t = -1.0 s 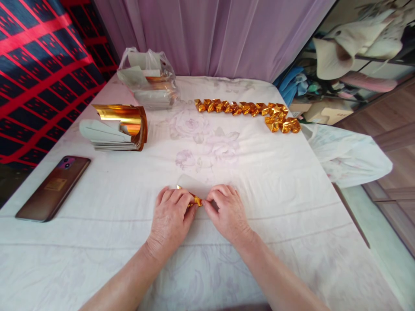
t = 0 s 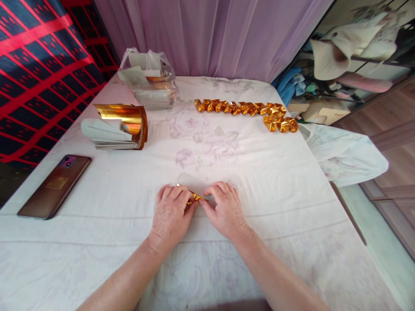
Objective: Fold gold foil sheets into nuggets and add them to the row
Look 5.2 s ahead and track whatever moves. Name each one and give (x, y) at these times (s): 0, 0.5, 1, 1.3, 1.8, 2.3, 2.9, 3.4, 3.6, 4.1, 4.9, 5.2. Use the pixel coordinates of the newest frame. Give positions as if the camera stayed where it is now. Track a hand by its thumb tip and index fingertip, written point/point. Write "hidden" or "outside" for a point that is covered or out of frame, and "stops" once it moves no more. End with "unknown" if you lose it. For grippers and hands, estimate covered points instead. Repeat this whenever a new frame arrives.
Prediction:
gold foil sheet with gray backing: (194, 192) (195, 194) (194, 193) (193, 194) (194, 195) (196, 194) (194, 195) (193, 194) (192, 194) (192, 198) stops
left hand: (194, 201)/(192, 204) (187, 202)/(191, 203) (189, 203)/(191, 203) (188, 202)/(190, 201) (187, 202)/(190, 198) (187, 202)/(190, 199) (186, 203)/(190, 199) (172, 192)/(182, 186) (175, 194)/(183, 186) (181, 205)/(185, 194) (179, 201)/(185, 201) (182, 201)/(183, 203)
right hand: (204, 199)/(205, 196) (209, 197)/(205, 199) (200, 197)/(205, 198) (200, 194)/(204, 196) (201, 198)/(203, 191) (207, 197)/(201, 199) (204, 200)/(199, 200) (203, 204)/(197, 198) (203, 207)/(197, 197) (201, 205)/(198, 201) (203, 208)/(199, 205) (206, 202)/(204, 206)

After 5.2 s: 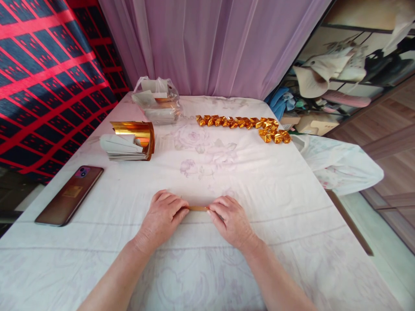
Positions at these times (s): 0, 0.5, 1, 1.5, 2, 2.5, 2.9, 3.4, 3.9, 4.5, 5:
left hand: (186, 208)/(187, 210) (187, 206)/(184, 211) (188, 206)/(183, 212) (188, 206)/(182, 212) (183, 206)/(183, 209) (190, 207)/(187, 207) (181, 207)/(184, 208) (181, 208)/(183, 205) (182, 205)/(187, 207) (196, 212)/(195, 205) (197, 208)/(198, 204)
right hand: (210, 209)/(207, 213) (211, 206)/(209, 209) (211, 204)/(210, 209) (211, 204)/(211, 209) (212, 205)/(208, 208) (201, 206)/(206, 207) (214, 207)/(210, 207) (214, 207)/(211, 199) (221, 202)/(211, 196) (223, 206)/(212, 195) (222, 206)/(208, 201)

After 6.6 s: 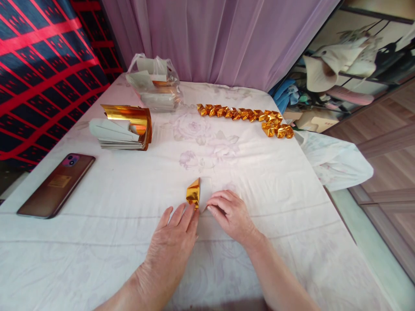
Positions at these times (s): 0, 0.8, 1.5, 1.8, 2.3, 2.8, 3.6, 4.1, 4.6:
left hand: (192, 227)/(199, 212) (196, 233)/(199, 214) (198, 233)/(199, 212) stops
right hand: (210, 205)/(206, 206) (206, 200)/(205, 204) (204, 200)/(205, 203) (205, 200)/(205, 203) (205, 200)/(206, 203) (204, 201)/(205, 203) (211, 196)/(210, 196) (207, 201)/(208, 197) (207, 201)/(207, 197)

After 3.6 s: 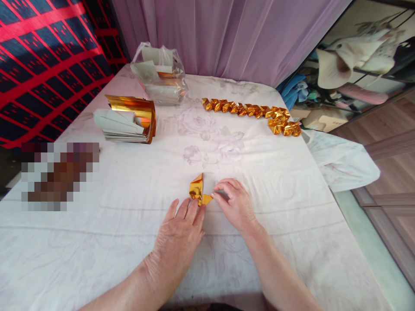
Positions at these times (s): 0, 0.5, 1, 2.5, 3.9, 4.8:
left hand: (202, 228)/(204, 206) (201, 228)/(203, 205) (202, 226)/(203, 207) (192, 205)/(194, 201) (196, 211)/(199, 198) (198, 215)/(203, 197)
right hand: (214, 191)/(213, 191) (210, 196)/(211, 192) (210, 197)/(210, 193) (228, 192)/(216, 177) (210, 195)/(205, 196) (211, 193)/(206, 192)

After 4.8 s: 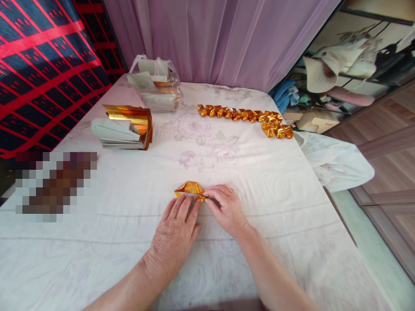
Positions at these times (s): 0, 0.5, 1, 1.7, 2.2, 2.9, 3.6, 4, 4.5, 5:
left hand: (195, 220)/(199, 202) (196, 219)/(198, 201) (196, 220)/(198, 200) (199, 220)/(198, 200) (199, 221)/(198, 200) (198, 221)/(200, 203) (190, 224)/(194, 212) (173, 197)/(176, 195) (175, 199)/(182, 197) (178, 204)/(183, 195)
right hand: (208, 197)/(202, 197) (207, 197)/(202, 196) (208, 196)/(202, 197) (207, 195)/(202, 196) (207, 195)/(202, 195) (208, 194)/(201, 194) (207, 195)/(200, 196) (205, 199)/(200, 197) (203, 206)/(197, 200) (205, 206)/(198, 199)

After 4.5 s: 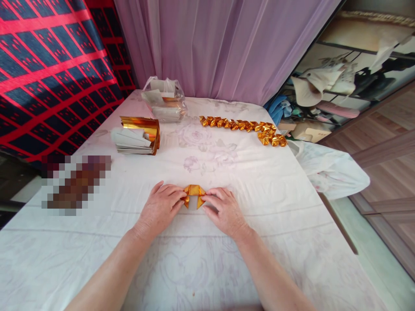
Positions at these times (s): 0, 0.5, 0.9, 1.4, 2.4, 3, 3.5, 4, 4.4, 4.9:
left hand: (180, 199)/(186, 197) (182, 204)/(187, 196) (185, 201)/(187, 198) (187, 207)/(188, 198) (184, 202)/(184, 202) (185, 197)/(181, 202) stops
right hand: (205, 206)/(200, 200) (207, 207)/(200, 200) (209, 208)/(201, 201) (204, 203)/(199, 202) (209, 199)/(206, 200) (209, 195)/(208, 198) (209, 194)/(210, 197) (211, 192)/(209, 192) (212, 194)/(206, 193) (203, 189)/(203, 191)

